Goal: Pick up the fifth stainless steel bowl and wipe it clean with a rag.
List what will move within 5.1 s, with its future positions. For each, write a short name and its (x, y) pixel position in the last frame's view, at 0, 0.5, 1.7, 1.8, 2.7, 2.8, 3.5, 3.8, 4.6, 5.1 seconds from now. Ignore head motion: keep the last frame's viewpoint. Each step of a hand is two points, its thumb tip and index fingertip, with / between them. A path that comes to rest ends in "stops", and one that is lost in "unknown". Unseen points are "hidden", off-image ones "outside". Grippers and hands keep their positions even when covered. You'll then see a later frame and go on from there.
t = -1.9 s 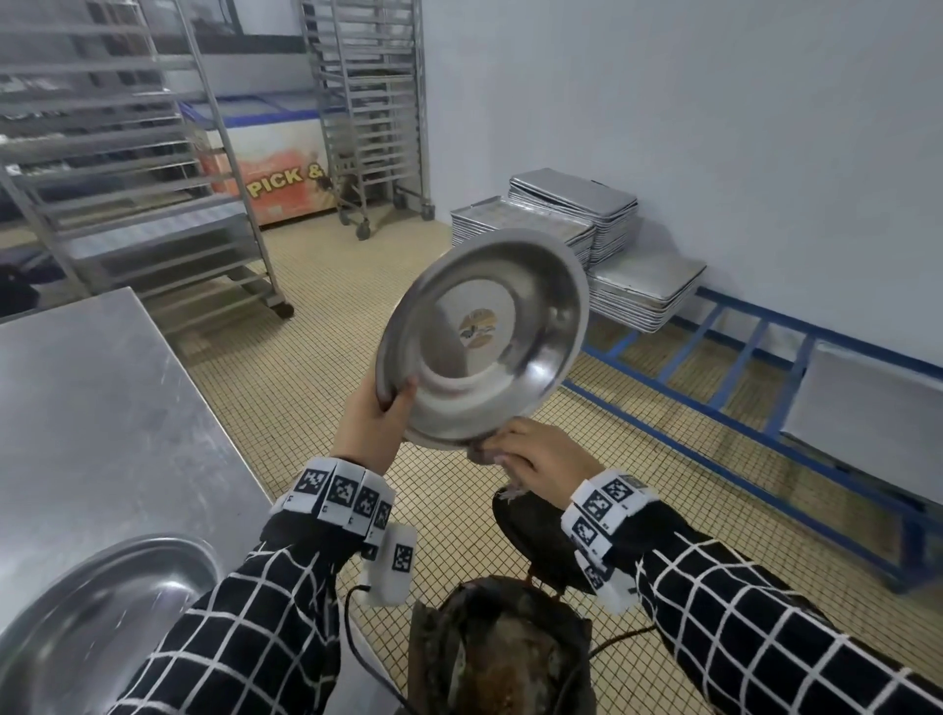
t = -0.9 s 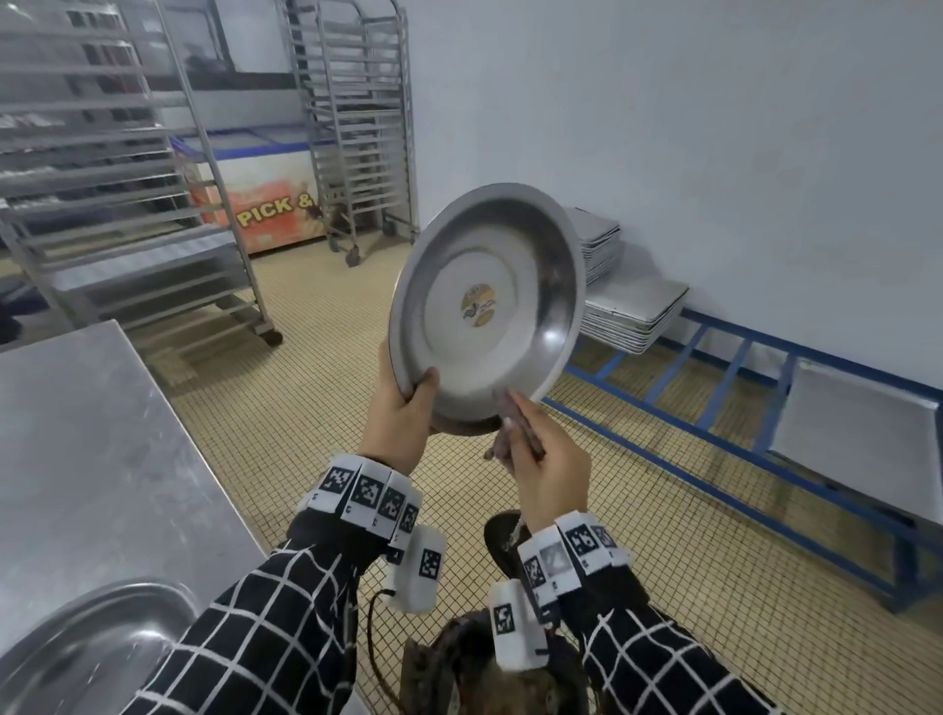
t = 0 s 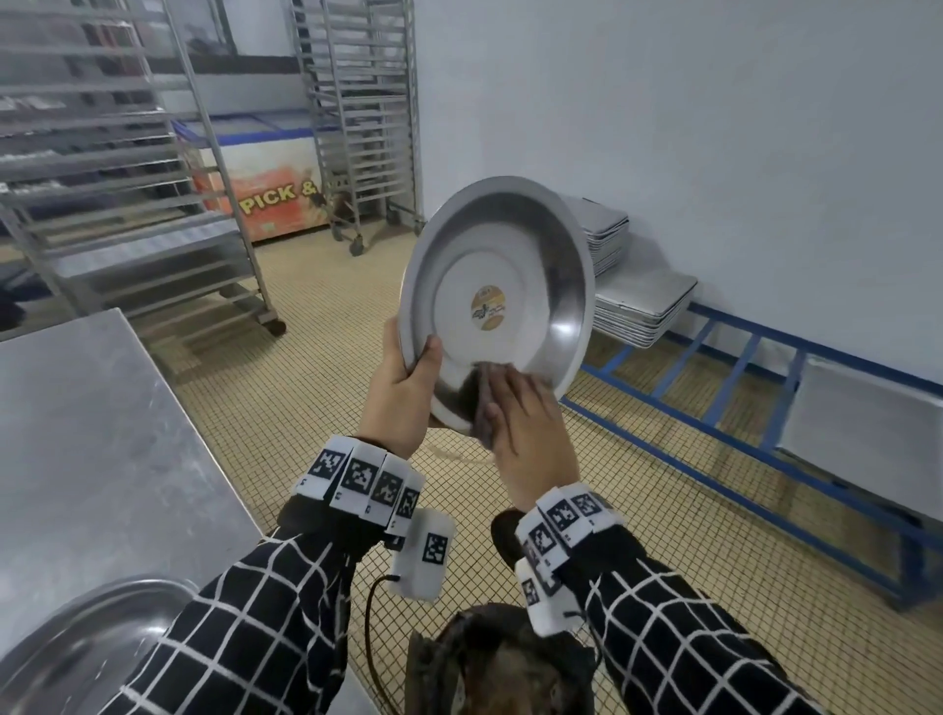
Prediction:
shallow stainless steel bowl with round sticker: (497, 305) (487, 372) (455, 353) (448, 353) (436, 366) (440, 366) (454, 380) (461, 432) (423, 359) (446, 376)
grayish-purple rag: (485, 398) (601, 362) (425, 436) (428, 434) (496, 401) (481, 410) (530, 358) (564, 397) (525, 426) (448, 432)
left hand: (436, 335)/(432, 314) (415, 366)/(421, 375) (395, 381)/(394, 363) (385, 375)/(386, 361) (368, 370)/(377, 360) (372, 368)/(384, 361) (376, 363)/(391, 384) (389, 394)/(395, 402) (387, 410)/(378, 382) (386, 373)/(394, 369)
right hand: (492, 406)/(494, 366) (576, 366)/(588, 370) (414, 456)/(410, 418) (421, 461)/(416, 420) (486, 430)/(485, 402) (467, 434)/(467, 408) (518, 369)/(545, 329) (538, 398)/(555, 404) (519, 407)/(518, 417) (454, 455)/(450, 419)

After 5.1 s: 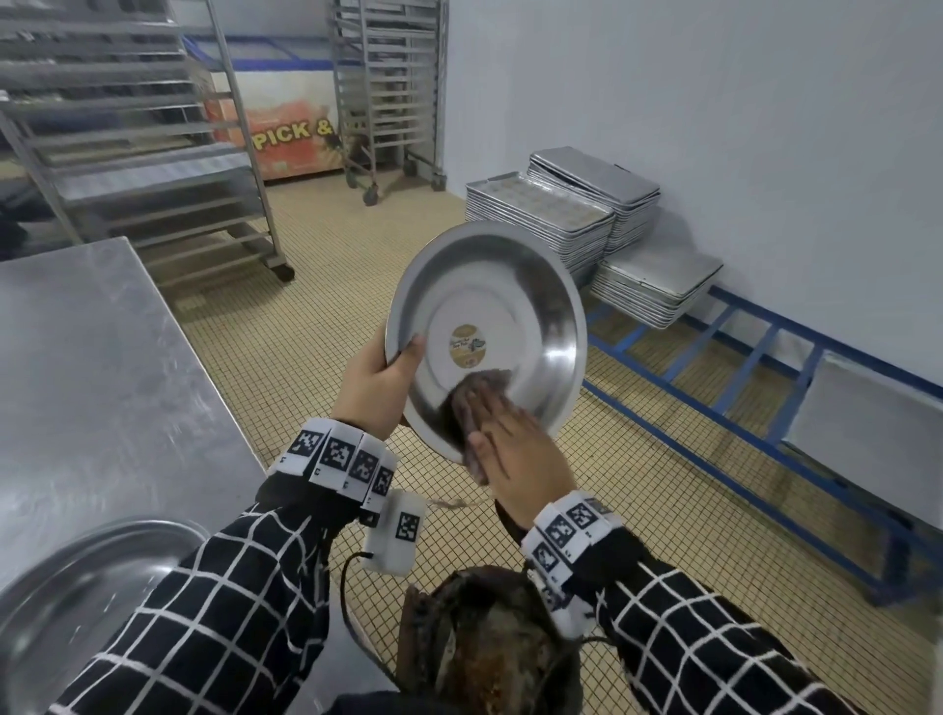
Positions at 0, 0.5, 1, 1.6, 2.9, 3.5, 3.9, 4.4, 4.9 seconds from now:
shallow stainless steel bowl with round sticker: (485, 342) (492, 329) (488, 336) (498, 376) (483, 341) (486, 358) (487, 358) (498, 349) (504, 414)
grayish-purple rag: (477, 401) (459, 410) (495, 410) (587, 351) (526, 406) (509, 394) (530, 393) (476, 417) (604, 369)
left hand: (420, 333)/(430, 330) (426, 317)/(437, 311) (425, 325)/(437, 315) (421, 357)/(436, 357) (417, 378)/(424, 353) (407, 359)/(415, 372) (413, 361)/(418, 372) (420, 352)/(429, 362) (429, 391)/(430, 404)
right hand: (484, 425)/(478, 387) (453, 433)/(449, 401) (480, 431)/(474, 399) (576, 368)/(604, 326) (493, 422)/(515, 399) (495, 447)/(499, 402) (516, 450)/(516, 403) (483, 470)/(473, 437) (585, 385)/(605, 340)

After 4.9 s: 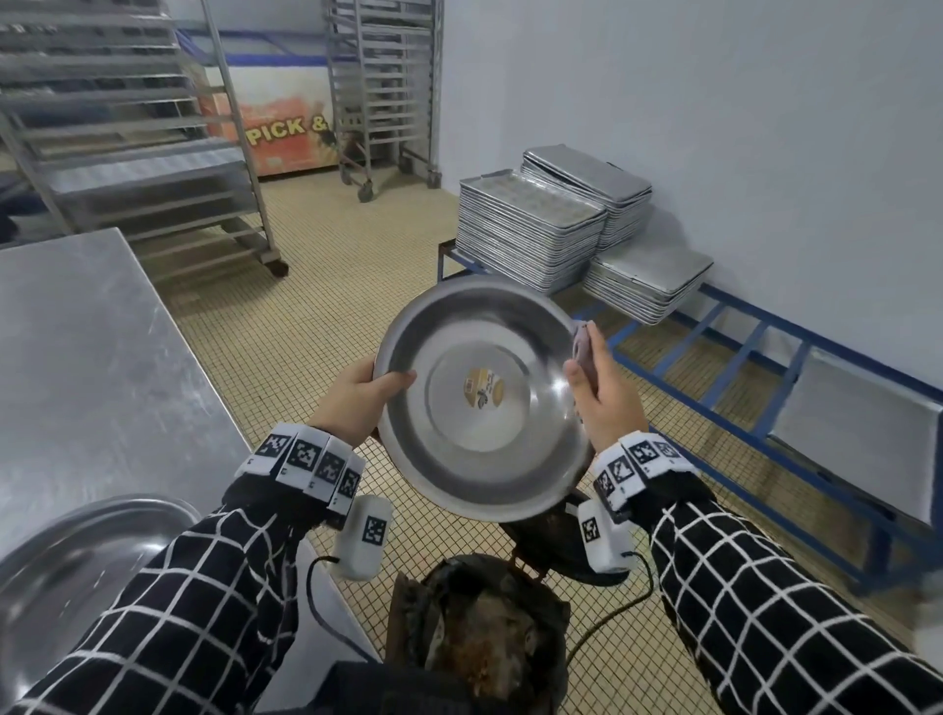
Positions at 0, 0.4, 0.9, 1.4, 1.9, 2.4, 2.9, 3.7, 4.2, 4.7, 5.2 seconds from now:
shallow stainless steel bowl with round sticker: (485, 395) (500, 352) (460, 297) (474, 314) (478, 304) (491, 303) (505, 322) (515, 317) (512, 326) (521, 349) (505, 316)
grayish-purple rag: (582, 352) (611, 372) (567, 379) (446, 379) (458, 378) (502, 367) (577, 340) (625, 359) (628, 370) (649, 362) (613, 374)
left hand: (412, 372)/(413, 385) (426, 363)/(396, 311) (402, 348)/(393, 311) (402, 332)/(400, 299) (409, 313)/(414, 279) (423, 314)/(430, 280) (434, 335)/(442, 299) (440, 340)/(439, 319) (437, 343)/(451, 342) (448, 331)/(463, 341) (475, 389)/(493, 394)
right hand: (563, 367)/(584, 325) (586, 372)/(600, 363) (566, 353)/(559, 364) (441, 419)/(439, 392) (461, 404)/(445, 396) (494, 396)/(487, 368) (562, 375)/(578, 335) (611, 346)/(613, 353) (614, 359)/(612, 366) (632, 355)/(630, 362) (597, 363)/(606, 362)

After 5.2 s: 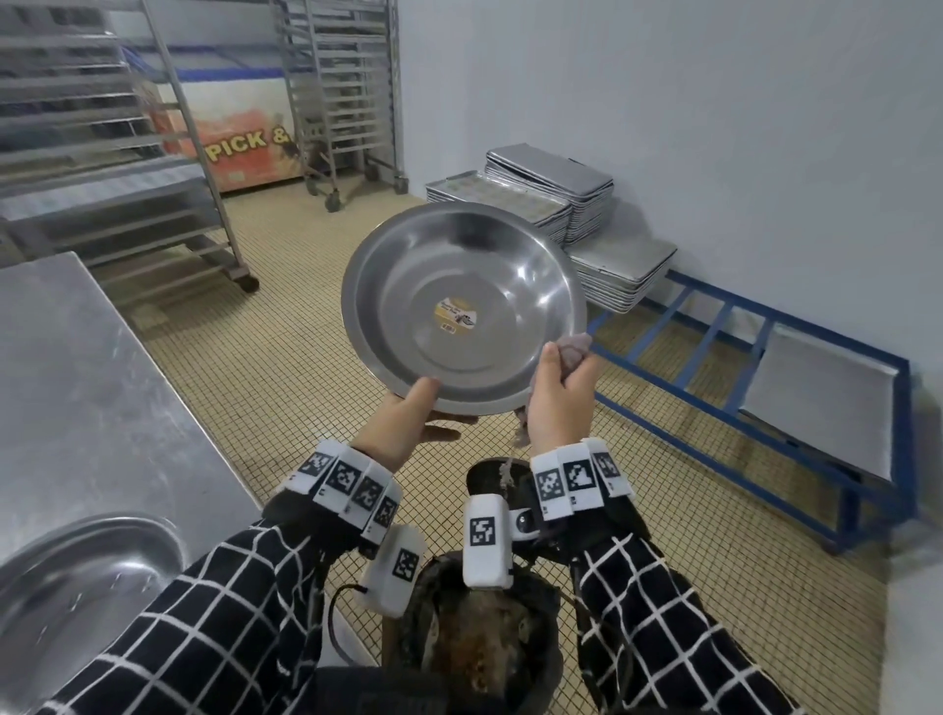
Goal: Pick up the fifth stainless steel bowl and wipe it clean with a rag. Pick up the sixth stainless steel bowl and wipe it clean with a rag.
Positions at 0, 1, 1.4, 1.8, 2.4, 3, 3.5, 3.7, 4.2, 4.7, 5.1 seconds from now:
shallow stainless steel bowl with round sticker: (463, 308) (449, 308) (453, 326) (441, 300) (449, 337) (430, 274) (235, 383) (83, 438) outside (6, 478) outside
grayish-purple rag: (569, 355) (548, 363) (577, 321) (549, 340) (566, 328) (527, 339) (372, 376) (241, 427) (84, 427) (99, 424) (105, 415)
left hand: (439, 380)/(457, 383) (418, 365)/(431, 369) (368, 321)/(393, 318) (382, 331)/(407, 337) (366, 311)/(391, 324) (422, 343)/(420, 341) (17, 409)/(97, 412) outside outside outside outside
right hand: (552, 345)/(562, 345) (535, 351)/(545, 353) (559, 317)/(558, 325) (532, 331)/(532, 338) (545, 322)/(542, 336) (507, 326)/(521, 326) (335, 373)/(344, 368) (204, 426)/(226, 414) (53, 446)/(78, 431) (81, 443)/(97, 438) (92, 423)/(101, 419)

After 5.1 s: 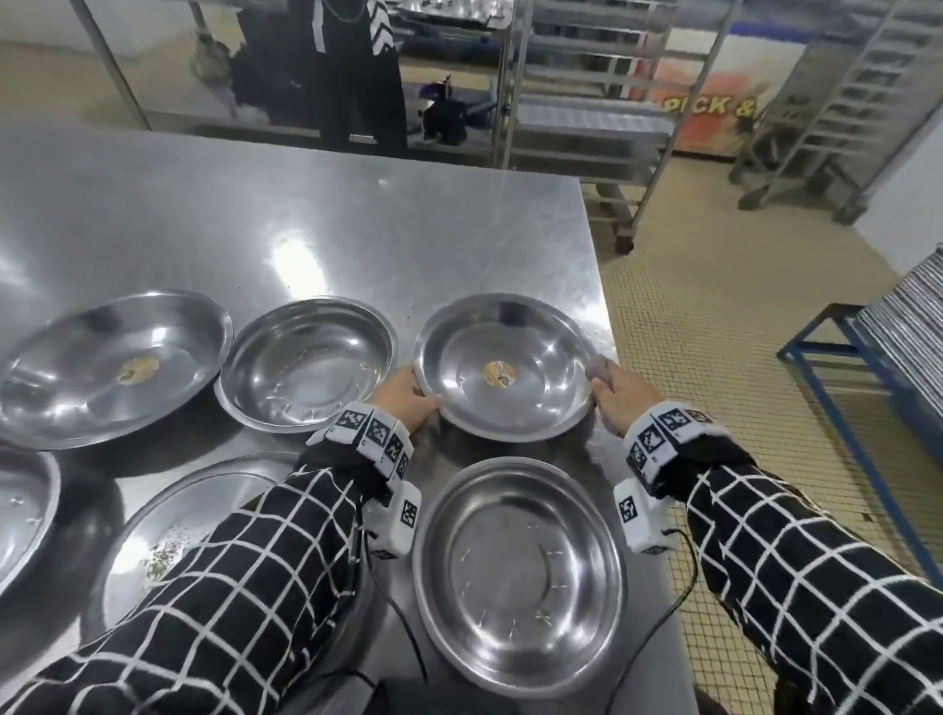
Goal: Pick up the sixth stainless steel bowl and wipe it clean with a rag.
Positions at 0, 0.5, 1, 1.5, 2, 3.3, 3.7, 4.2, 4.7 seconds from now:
deep stainless steel bowl with barcode label: (199, 553) (274, 558) (253, 569) (213, 685) outside outside outside outside outside
grayish-purple rag: (601, 374) (424, 390) (284, 507) (239, 675) outside outside outside outside outside
left hand: (445, 395)/(438, 391) (256, 511)/(234, 471) (112, 683)/(82, 644) outside outside (937, 597)/(835, 589) outside/(926, 584) outside/(906, 525) outside
right hand: (594, 377)/(591, 372) (426, 412)/(410, 369) (289, 530)/(280, 529) (227, 706)/(229, 688) outside outside outside outside outside

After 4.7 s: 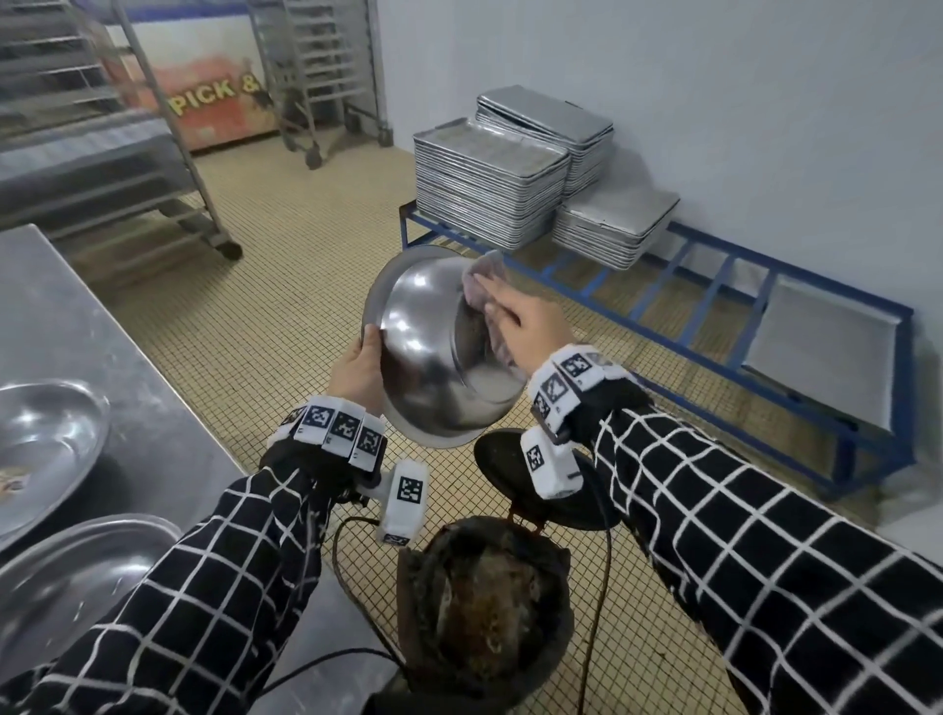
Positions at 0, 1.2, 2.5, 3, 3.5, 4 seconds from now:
deep stainless steel bowl with barcode label: (442, 345) (441, 334) (487, 350) (486, 359) (467, 381) (483, 432)
grayish-purple rag: (483, 283) (526, 395) (544, 271) (498, 318) (571, 415) (523, 347)
left hand: (374, 322)/(391, 337) (362, 314)/(382, 323) (398, 311)/(422, 334) (399, 321)/(424, 346) (394, 340)/(412, 356) (438, 357)/(446, 385)
right hand: (493, 302)/(483, 273) (531, 413)/(519, 405) (552, 311)/(565, 261) (492, 373)/(502, 311) (588, 387)/(572, 400) (520, 381)/(511, 345)

